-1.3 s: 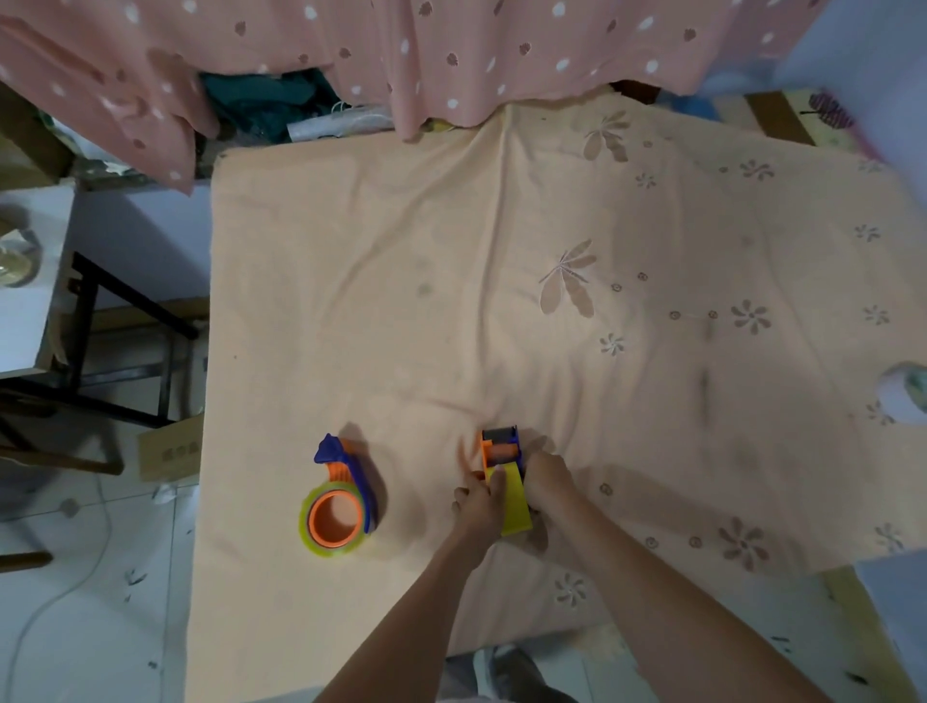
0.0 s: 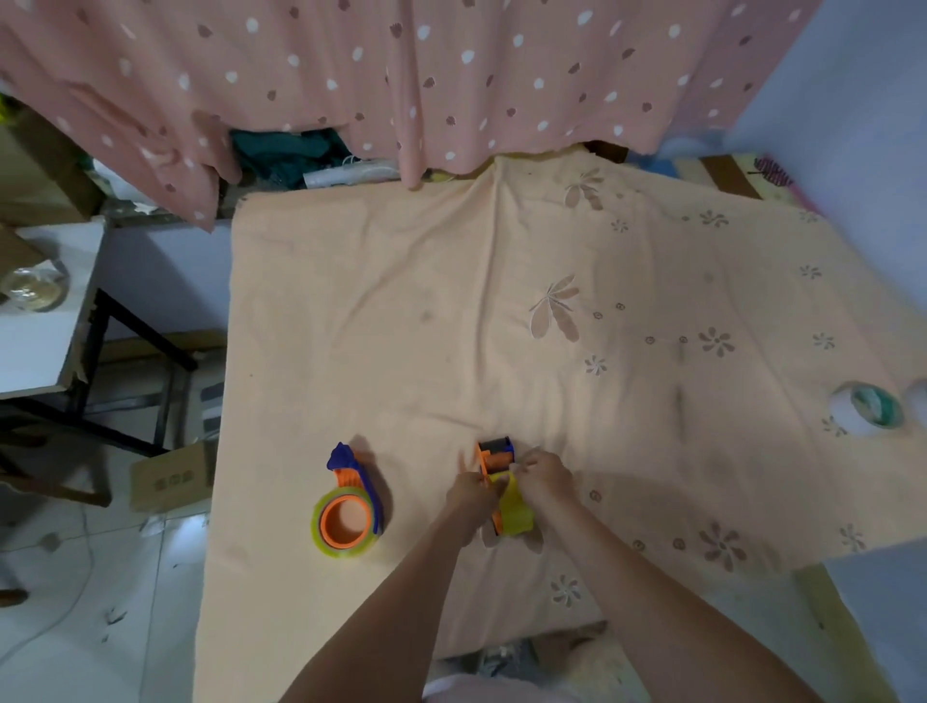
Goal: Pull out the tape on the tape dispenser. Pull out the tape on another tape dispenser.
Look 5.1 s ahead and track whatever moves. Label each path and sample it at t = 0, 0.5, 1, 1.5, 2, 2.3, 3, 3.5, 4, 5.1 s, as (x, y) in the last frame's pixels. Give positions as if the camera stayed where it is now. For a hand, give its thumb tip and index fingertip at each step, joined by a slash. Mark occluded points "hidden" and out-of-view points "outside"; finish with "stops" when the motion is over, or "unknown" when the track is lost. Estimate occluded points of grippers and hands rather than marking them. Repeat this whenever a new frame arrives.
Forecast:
orange and blue tape dispenser with yellow roll: (346, 504) (354, 501) (355, 501) (370, 455) (402, 456) (409, 461) (432, 473) (442, 466) (468, 456) (468, 462)
left hand: (509, 474)/(494, 481) (328, 499)/(307, 500) (338, 508)/(341, 519) (372, 475)/(380, 453) (430, 516)/(396, 440) (442, 520)/(405, 442) (451, 479)/(426, 448) (460, 517)/(431, 444) (486, 471)/(461, 436) (478, 512)/(468, 441)
right hand: (513, 463)/(516, 466) (390, 481)/(402, 471) (370, 504)/(382, 492) (380, 476)/(366, 470) (402, 467)/(389, 430) (406, 482)/(401, 476) (439, 466)/(428, 475) (489, 399)/(474, 413) (501, 392)/(485, 410) (479, 340)/(477, 343)

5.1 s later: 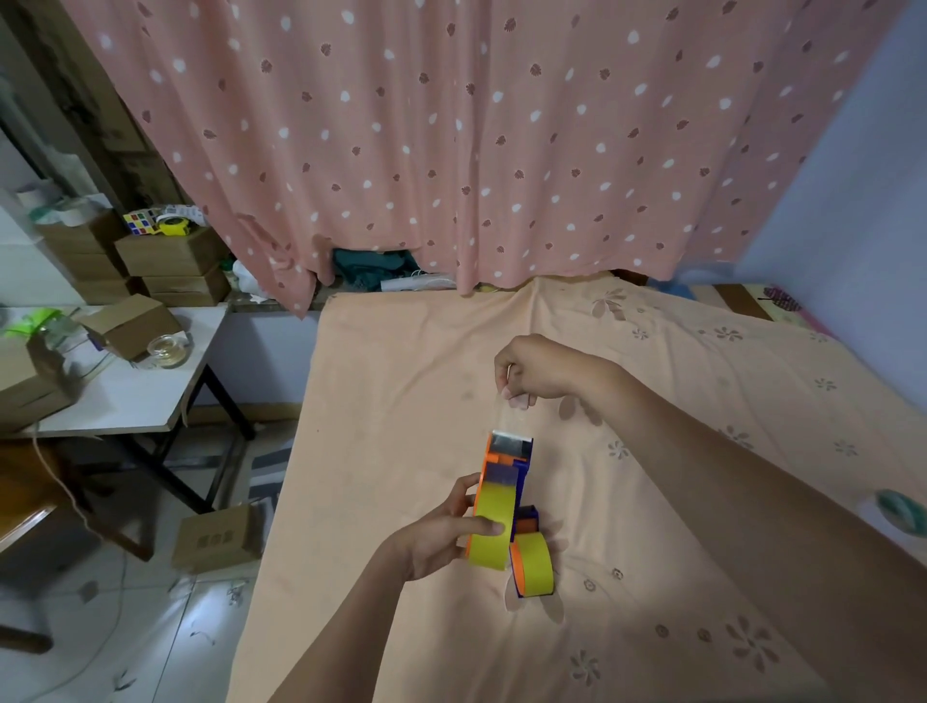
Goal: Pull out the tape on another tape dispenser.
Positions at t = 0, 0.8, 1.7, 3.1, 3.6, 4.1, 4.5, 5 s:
orange and blue tape dispenser with yellow roll: (497, 503) (483, 505) (443, 461) (451, 528) (450, 541) (452, 548) stops
left hand: (503, 533)/(498, 481) (476, 533)/(493, 501) (414, 460)/(476, 464) (456, 517)/(467, 540) (453, 518)/(468, 539) (454, 524)/(456, 540) (458, 529)/(454, 550) (450, 547)/(442, 566)
right hand: (511, 392)/(510, 394) (527, 394)/(524, 380) (504, 402)/(496, 403) unknown

